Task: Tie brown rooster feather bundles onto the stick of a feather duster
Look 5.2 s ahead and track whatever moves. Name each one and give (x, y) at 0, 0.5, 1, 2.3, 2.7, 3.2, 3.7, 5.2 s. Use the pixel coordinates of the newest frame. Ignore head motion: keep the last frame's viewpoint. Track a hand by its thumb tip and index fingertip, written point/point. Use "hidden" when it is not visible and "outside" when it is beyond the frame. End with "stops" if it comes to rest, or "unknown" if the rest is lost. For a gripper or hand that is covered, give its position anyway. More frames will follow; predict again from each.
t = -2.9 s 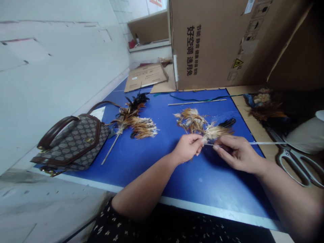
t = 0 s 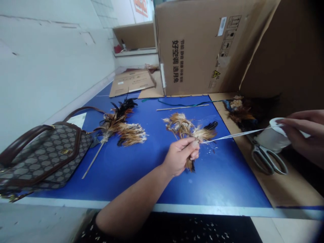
small brown feather bundle: (190, 158) (194, 161) (185, 152) (185, 154) (184, 155) (183, 156) (185, 157) (182, 165)
thin white ribbon: hidden hidden hidden (217, 143) (216, 143) (216, 144) (219, 141) (201, 147)
left hand: (199, 144)/(202, 144) (202, 146)/(204, 148) (189, 134)/(190, 135) (192, 137)/(191, 140) (190, 136)/(188, 141) (188, 135)/(187, 140) (190, 137)/(192, 139) (200, 145)/(196, 147)

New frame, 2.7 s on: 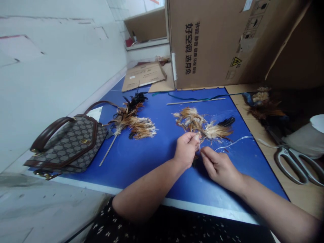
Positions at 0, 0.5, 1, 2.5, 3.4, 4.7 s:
small brown feather bundle: (195, 153) (194, 153) (196, 155) (192, 163) (194, 176) (201, 178)
thin white ribbon: (233, 142) (233, 143) (237, 141) (215, 146) (248, 139) (218, 154)
left hand: (203, 133)/(200, 138) (201, 132)/(199, 138) (203, 134)/(205, 137) (214, 144)/(208, 145) (224, 166)/(212, 169) (228, 175)/(223, 177)
right hand: (203, 157)/(205, 163) (203, 157)/(204, 161) (210, 151)/(204, 143) (218, 140)/(218, 144) (202, 148)/(202, 150) (215, 143)/(213, 144)

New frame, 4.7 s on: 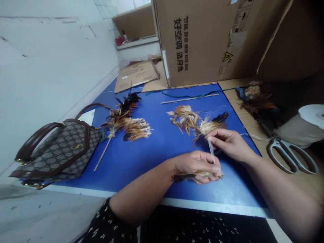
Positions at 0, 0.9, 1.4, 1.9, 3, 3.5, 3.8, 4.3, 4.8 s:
small brown feather bundle: (195, 175) (191, 159) (194, 157) (194, 158) (197, 159) (198, 157) (195, 152) (201, 152) (196, 159)
thin white ribbon: (212, 150) (209, 147) (207, 145) (239, 135) (207, 141) (207, 139) (204, 138) (236, 136) (238, 135)
left hand: (221, 171)/(217, 172) (207, 142)/(204, 145) (208, 143)/(206, 146) (207, 143)/(204, 144) (207, 141)/(207, 138) (203, 138)/(203, 136) (196, 133)/(195, 133) (201, 136)/(198, 138) (205, 139)/(199, 141)
right hand: (208, 140)/(207, 141) (210, 142)/(209, 144) (209, 145)/(211, 147) (208, 151)/(207, 149) (207, 143)/(206, 142) (209, 138)/(209, 140) (209, 139)/(209, 140) (206, 145)/(210, 149) (208, 142)/(212, 145)

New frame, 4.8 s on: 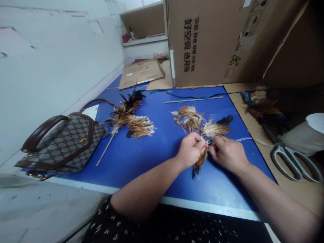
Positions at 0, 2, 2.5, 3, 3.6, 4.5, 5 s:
small brown feather bundle: (200, 161) (197, 153) (199, 146) (209, 146) (212, 143) (207, 143) (205, 145)
large silver scissors: (289, 155) hidden hidden (228, 193) (215, 176) (210, 172) (211, 171)
thin white ribbon: (243, 139) (235, 156) (239, 156) (245, 148) (243, 148) (241, 142) (240, 142)
left hand: (210, 140)/(203, 143) (205, 147)/(207, 137) (201, 139)/(198, 127) (208, 143)/(204, 127) (207, 140)/(200, 123) (196, 132)/(195, 123) unknown

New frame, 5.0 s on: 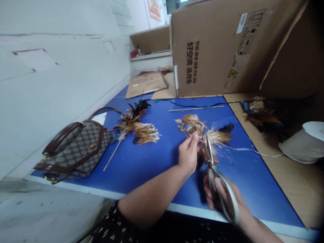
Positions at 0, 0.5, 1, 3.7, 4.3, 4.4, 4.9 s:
small brown feather bundle: (208, 151) (205, 153) (205, 158) (204, 155) (190, 164) (194, 170) (215, 162)
large silver scissors: (215, 175) (217, 173) (216, 173) (298, 193) stops
right hand: (213, 177)/(205, 182) (213, 176)/(207, 181) (215, 175)/(208, 181) (255, 174)/(242, 159) (202, 166)/(189, 159) (202, 170)/(189, 164) (209, 160)/(204, 152)

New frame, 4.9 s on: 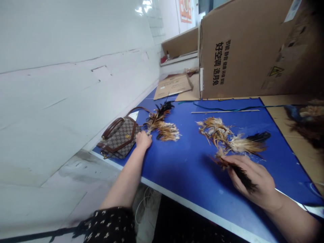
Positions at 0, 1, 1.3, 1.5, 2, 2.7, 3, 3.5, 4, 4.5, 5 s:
small brown feather bundle: (235, 170) (247, 148) (246, 142) (242, 142) (239, 143) (238, 143) (242, 140) (243, 139) hidden hidden hidden
feather duster on a stick: (157, 117) (269, 106) (276, 112) (274, 112) (275, 110) (281, 110) (292, 111) (302, 109) (212, 88) (187, 84) (123, 69)
left hand: (151, 134)/(147, 132) (232, 150)/(227, 149) (232, 152)/(228, 158) (232, 156)/(228, 159) (231, 159)/(226, 158) (230, 158)/(225, 160) (231, 159)/(228, 167) (229, 160)/(229, 164) (207, 139)/(207, 142) (195, 133)/(196, 135) (161, 123)/(165, 125)
right hand: (229, 167)/(224, 157) (246, 153)/(244, 166) (243, 152)/(246, 167) (241, 151)/(245, 166) (235, 153)/(239, 162) (230, 153)/(243, 164) (234, 149)/(245, 161) (235, 148)/(246, 159) (249, 147)/(244, 144) (243, 150)/(241, 153) (198, 149)/(197, 143)

